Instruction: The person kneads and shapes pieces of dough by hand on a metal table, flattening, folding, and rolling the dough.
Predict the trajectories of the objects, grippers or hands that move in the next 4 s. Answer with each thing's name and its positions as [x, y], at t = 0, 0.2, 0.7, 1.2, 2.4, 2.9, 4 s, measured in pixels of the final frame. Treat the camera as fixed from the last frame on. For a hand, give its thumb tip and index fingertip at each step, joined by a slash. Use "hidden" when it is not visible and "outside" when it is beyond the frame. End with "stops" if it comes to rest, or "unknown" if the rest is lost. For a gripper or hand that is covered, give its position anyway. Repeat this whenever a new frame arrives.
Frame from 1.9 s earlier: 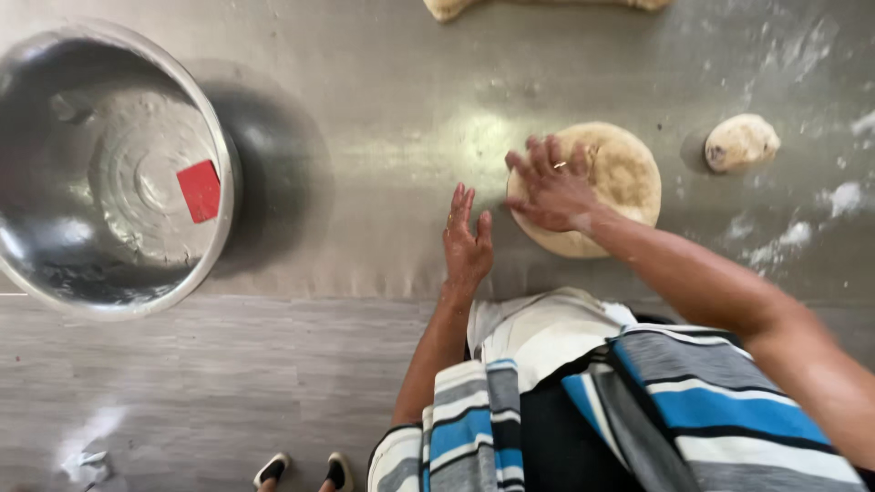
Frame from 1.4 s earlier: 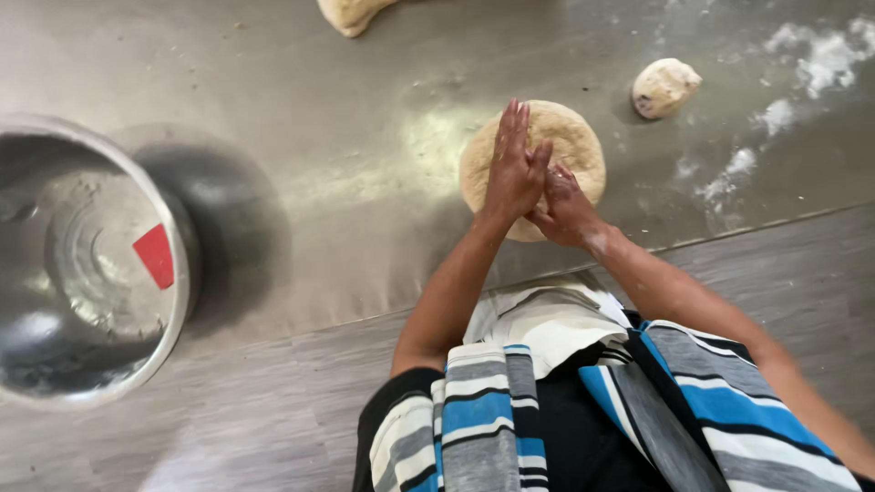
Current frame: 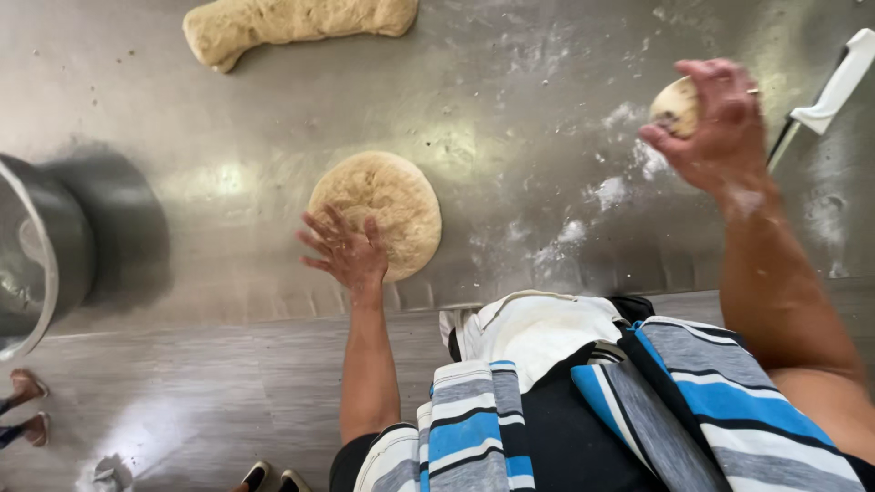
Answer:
small pale speckled dough: [681, 108] [722, 112] [685, 153] [677, 152] [684, 134] [697, 139] [657, 152]
left hand: [371, 212]/[322, 198] [376, 212]/[327, 199] [385, 210]/[339, 194] [387, 212]/[338, 198] [477, 168]/[429, 142] [660, 144]/[644, 94] [639, 153]/[649, 130]
right hand: [645, 135]/[687, 72] [679, 135]/[735, 73] [633, 128]/[673, 64] [644, 100]/[668, 36] [613, 146]/[625, 91] [648, 109]/[668, 56] [672, 144]/[673, 123]

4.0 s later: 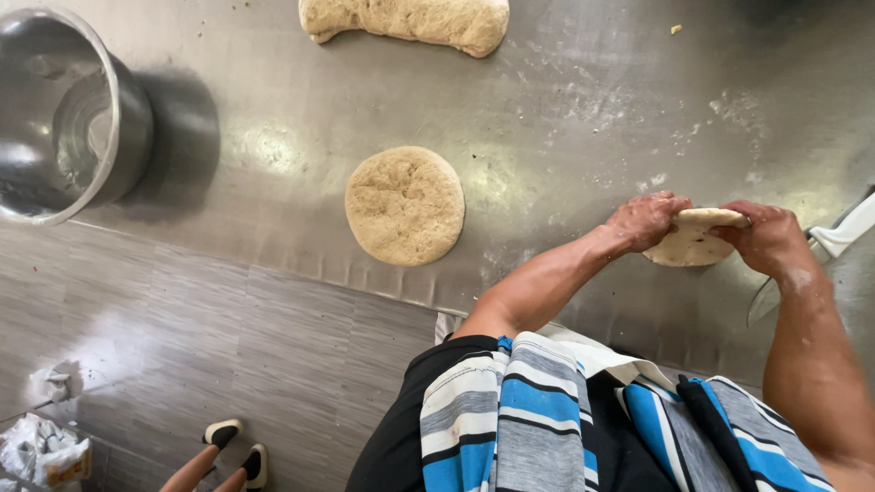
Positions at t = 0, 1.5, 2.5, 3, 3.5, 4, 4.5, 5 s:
large round tan dough: [405, 206] [489, 197] [493, 202] [482, 204] [492, 205] [500, 200] [491, 201] [474, 191]
small pale speckled dough: [694, 235] [466, 183] [484, 178] [449, 178] [466, 183] [475, 176] [481, 183] [465, 181]
left hand: [677, 232]/[692, 214] [499, 186]/[476, 140] [511, 214]/[493, 162] [432, 154]/[421, 121] [471, 213]/[454, 166] [473, 215]/[457, 169] [470, 222]/[463, 175] [457, 224]/[430, 182]
right hand: [709, 233]/[716, 216] [536, 237]/[550, 207] [526, 223]/[540, 191] [431, 144]/[452, 82] [456, 147]/[457, 102] [461, 194]/[468, 153] [465, 214]/[474, 177] [472, 231]/[487, 180]

